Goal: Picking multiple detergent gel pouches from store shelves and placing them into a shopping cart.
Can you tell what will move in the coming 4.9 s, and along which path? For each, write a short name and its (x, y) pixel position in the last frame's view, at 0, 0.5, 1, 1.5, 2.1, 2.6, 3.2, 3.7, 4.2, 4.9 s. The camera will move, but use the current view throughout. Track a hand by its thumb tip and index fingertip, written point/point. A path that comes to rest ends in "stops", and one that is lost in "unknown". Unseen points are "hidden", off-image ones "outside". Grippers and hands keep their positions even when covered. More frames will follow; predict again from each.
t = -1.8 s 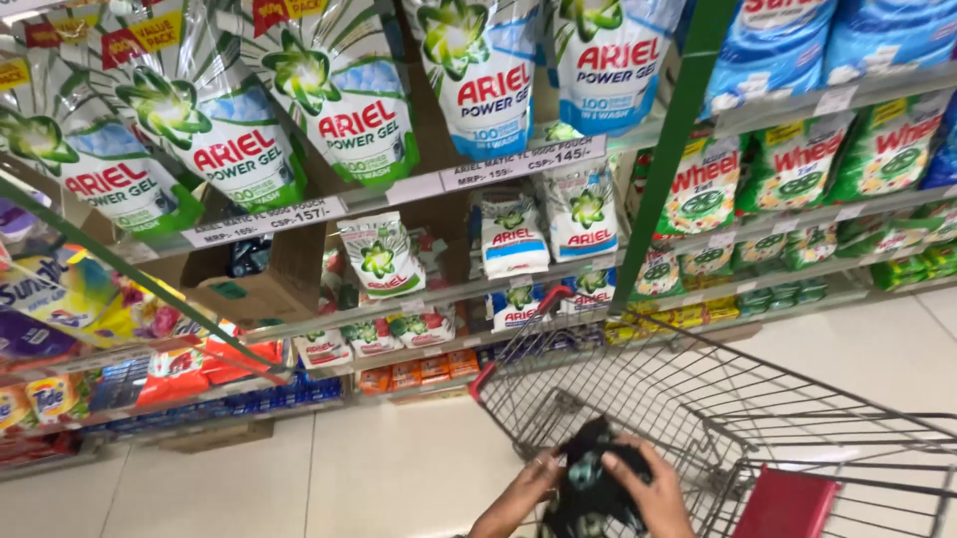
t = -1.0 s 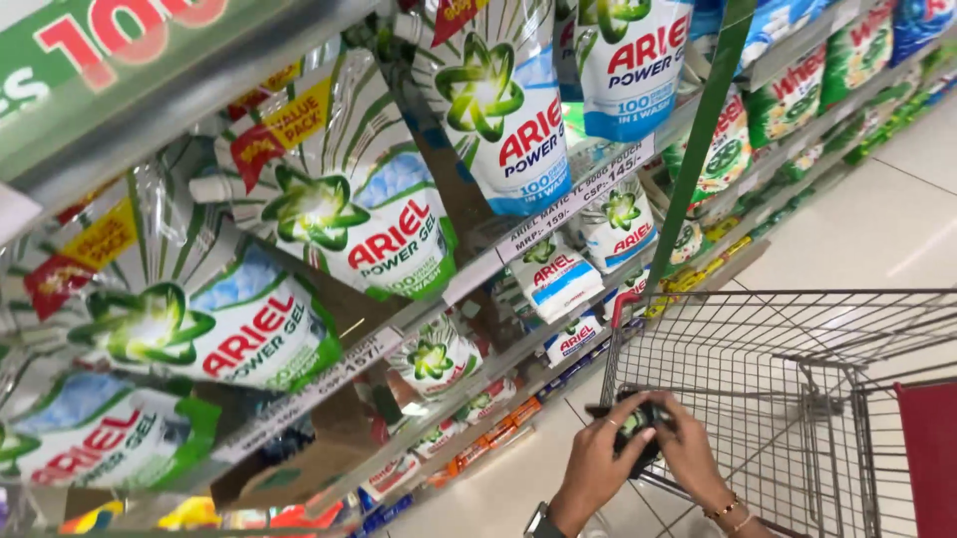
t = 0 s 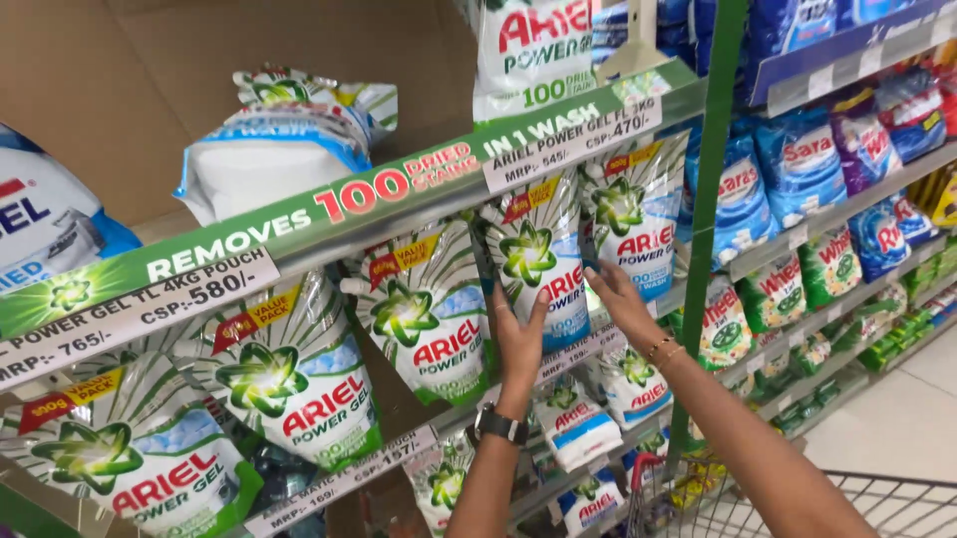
white and blue Ariel gel pouch: (541, 266) (551, 277) (679, 403) outside (752, 518) (687, 521) stops
white and blue Ariel gel pouch: hidden (516, 274) (516, 274) (516, 274) (516, 274) (516, 274) (482, 284) (509, 280) (660, 414) outside
left hand: (544, 294)/(502, 274) (522, 280)/(520, 300) (621, 360)/(603, 355) outside (710, 516)/(708, 502) (591, 357)/(591, 354) (487, 283)/(454, 272) (481, 278)/(478, 278) (587, 372)/(585, 360) outside
right hand: (590, 275)/(600, 257) (563, 296)/(576, 242) (778, 372)/(792, 344) outside (808, 532)/(790, 508) (644, 377)/(629, 364) (503, 290)/(513, 266) (508, 316)/(535, 261) (698, 406)/(710, 379) outside

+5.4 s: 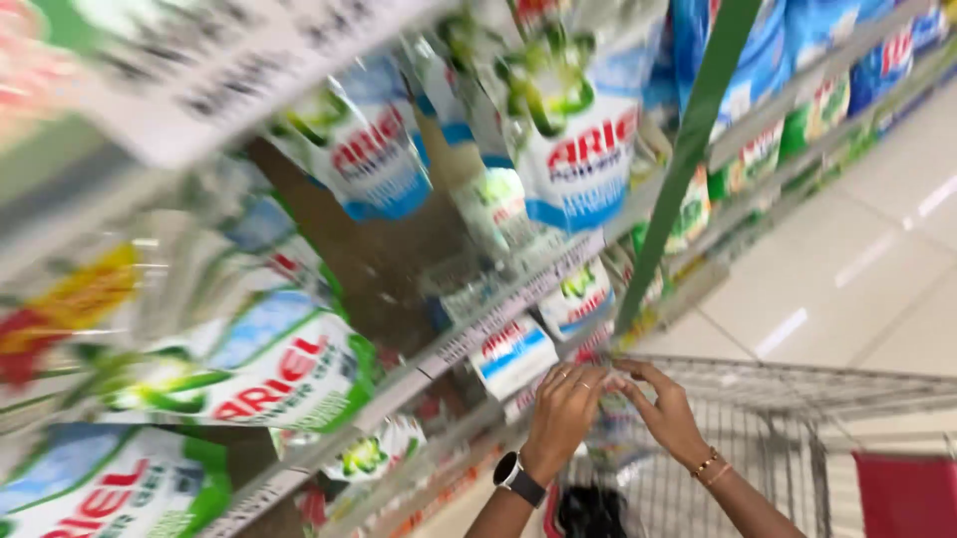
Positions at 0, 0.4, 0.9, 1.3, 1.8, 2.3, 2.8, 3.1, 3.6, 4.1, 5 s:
white and blue Ariel gel pouch: (576, 120) (582, 121) (568, 141) (655, 318) outside (610, 535) hidden hidden hidden hidden (629, 513)
white and blue Ariel gel pouch: hidden hidden (523, 121) (523, 121) (523, 121) (523, 121) (523, 121) (523, 121) (491, 106) (484, 103) (534, 229)
left hand: (607, 381)/(604, 375) (541, 157)/(508, 127) (523, 149)/(516, 135) (563, 305)/(547, 276) (598, 521)/(609, 508) (570, 535)/(575, 536) (600, 409)/(607, 398) (506, 192)/(484, 165) (481, 113)/(436, 95) (460, 131)/(456, 124) (446, 244)/(443, 234)
right hand: (617, 382)/(615, 363) (588, 158)/(640, 105) (600, 136)/(610, 104) (717, 300)/(806, 216) outside outside (613, 406)/(613, 391) (555, 198)/(557, 167) (525, 113)/(554, 99) (521, 152)/(543, 115) (562, 182)/(578, 130)

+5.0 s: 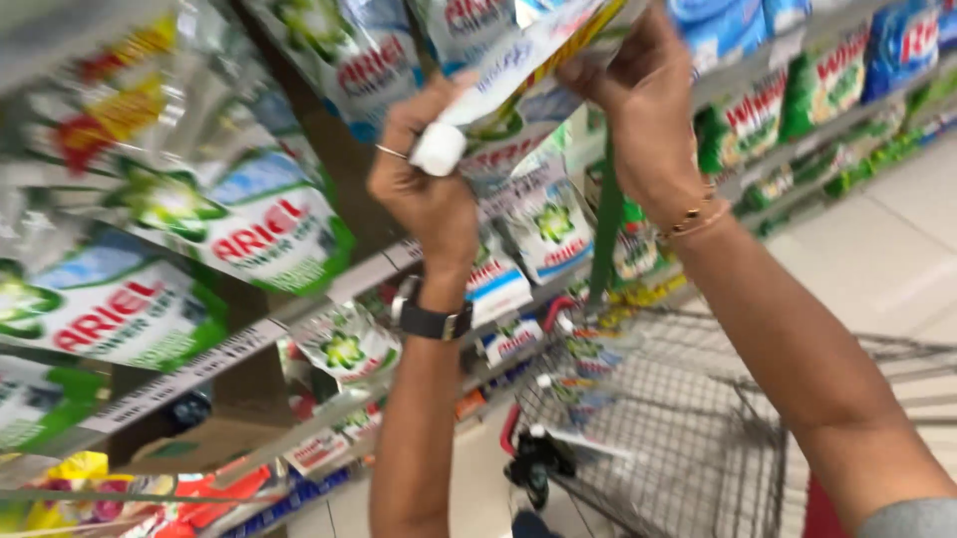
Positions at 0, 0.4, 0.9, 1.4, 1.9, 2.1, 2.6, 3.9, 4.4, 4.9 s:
white and blue Ariel gel pouch: (523, 97) (736, 288) (685, 356) (663, 346) stops
white and blue Ariel gel pouch: (351, 60) (351, 60) (351, 60) (351, 60) (351, 60) (340, 1) (351, 17) (393, 46) (484, 67) (690, 347)
left hand: (450, 111)/(447, 98) (653, 280)/(649, 275) (635, 347)/(646, 340) (651, 322)/(657, 311) (410, 76)/(366, 64) (392, 80)/(332, 76) (374, 115)/(349, 104) (337, 65)/(341, 78) (368, 103)/(380, 83) (632, 332)/(622, 322)
right hand: (560, 67)/(581, 18) (783, 245)/(812, 235) (717, 358)/(719, 360) (695, 320)/(689, 308) (498, 144)/(499, 105) (427, 129)/(449, 63) (403, 132)/(422, 29) (450, 25)/(451, 25) (570, 58)/(560, 32) (759, 346)/(759, 337)

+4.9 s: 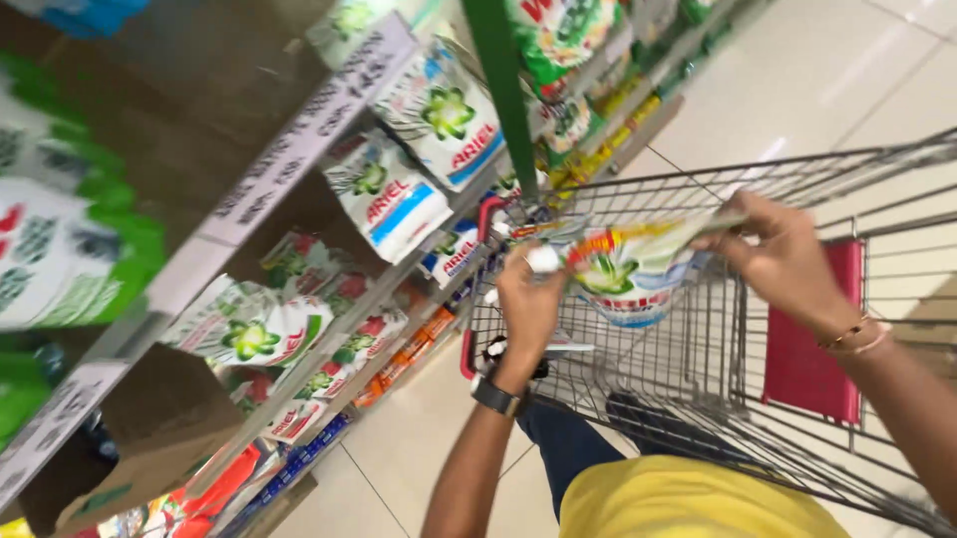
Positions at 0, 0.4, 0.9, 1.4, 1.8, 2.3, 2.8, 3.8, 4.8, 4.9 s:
white and blue Ariel gel pouch: (631, 269) (625, 308) (596, 299) stops
white and blue Ariel gel pouch: outside outside outside outside outside outside outside hidden (600, 346) (599, 346)
left hand: (569, 266)/(556, 259) (574, 326)/(582, 319) (579, 301)/(584, 297) (242, 112)/(207, 75) (245, 25)/(210, 44) outside (238, 80)/(230, 88) (181, 174)/(147, 163) (566, 350)/(575, 342) (566, 350)/(572, 347)
right hand: (704, 237)/(701, 227) (664, 311)/(673, 314) (678, 258)/(658, 254) (333, 94)/(298, 58) (244, 44)/outside (264, 30)/outside (285, 94)/outside (353, 111)/outside (641, 344)/(638, 348) (640, 349)/(637, 351)

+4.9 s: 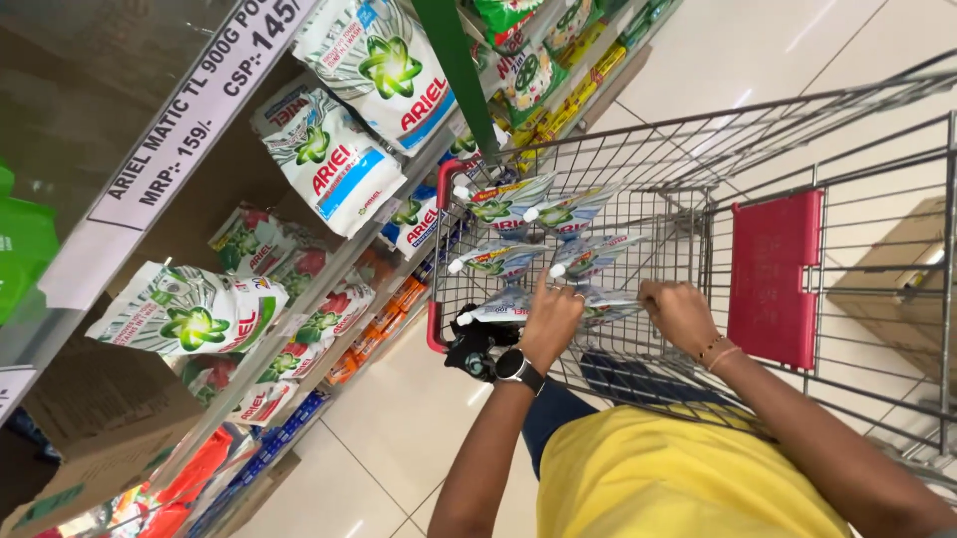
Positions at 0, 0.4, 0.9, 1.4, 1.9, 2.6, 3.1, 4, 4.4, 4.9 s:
white and blue Ariel gel pouch: (606, 306) hidden hidden hidden hidden hidden hidden hidden hidden (628, 322)
white and blue Ariel gel pouch: outside outside outside outside outside outside outside outside hidden (739, 291)
left hand: (568, 308)/(575, 304) (602, 276)/(599, 264) (160, 43)/outside outside outside outside (123, 3)/outside outside unknown
right hand: (647, 301)/(644, 303) (615, 281)/(610, 267) (228, 45)/outside outside outside outside (212, 51)/outside (78, 83)/outside outside (829, 208)/(862, 206)

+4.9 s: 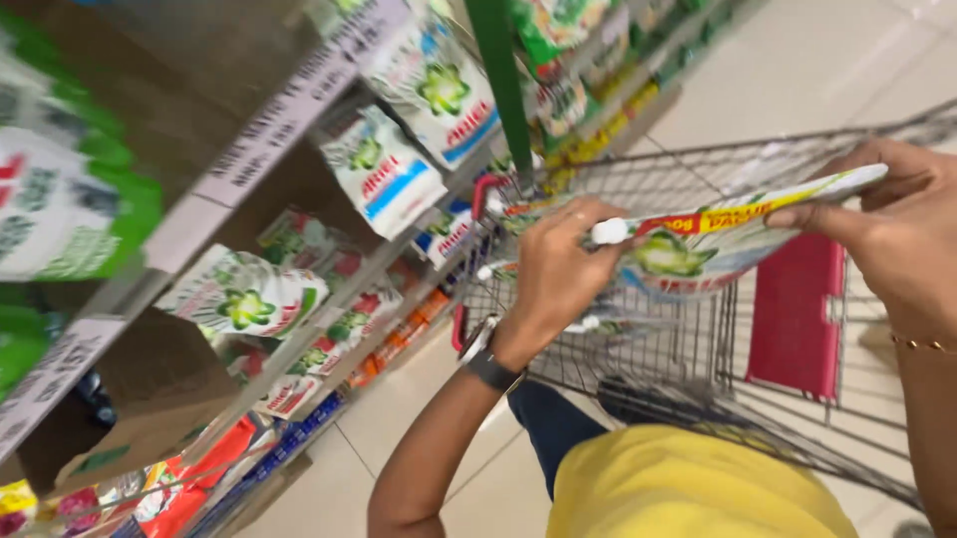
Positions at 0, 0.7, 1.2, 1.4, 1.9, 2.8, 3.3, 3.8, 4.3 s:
white and blue Ariel gel pouch: (703, 247) (757, 241) (711, 232) (692, 239) (668, 215) hidden hidden hidden hidden
left hand: (632, 236)/(620, 221) (690, 228)/(710, 211) (660, 230)/(679, 217) (643, 244)/(658, 232) (611, 223)/(625, 189) (193, 29)/(125, 71) outside/(69, 43) outside/(100, 55) outside/(81, 27)
right hand: (781, 209)/(804, 206) (847, 240)/(857, 240) (761, 235)/(759, 233) (736, 241)/(736, 239) (679, 187)/(676, 175) (219, 90)/outside (192, 65)/outside (183, 60)/outside (219, 68)/outside

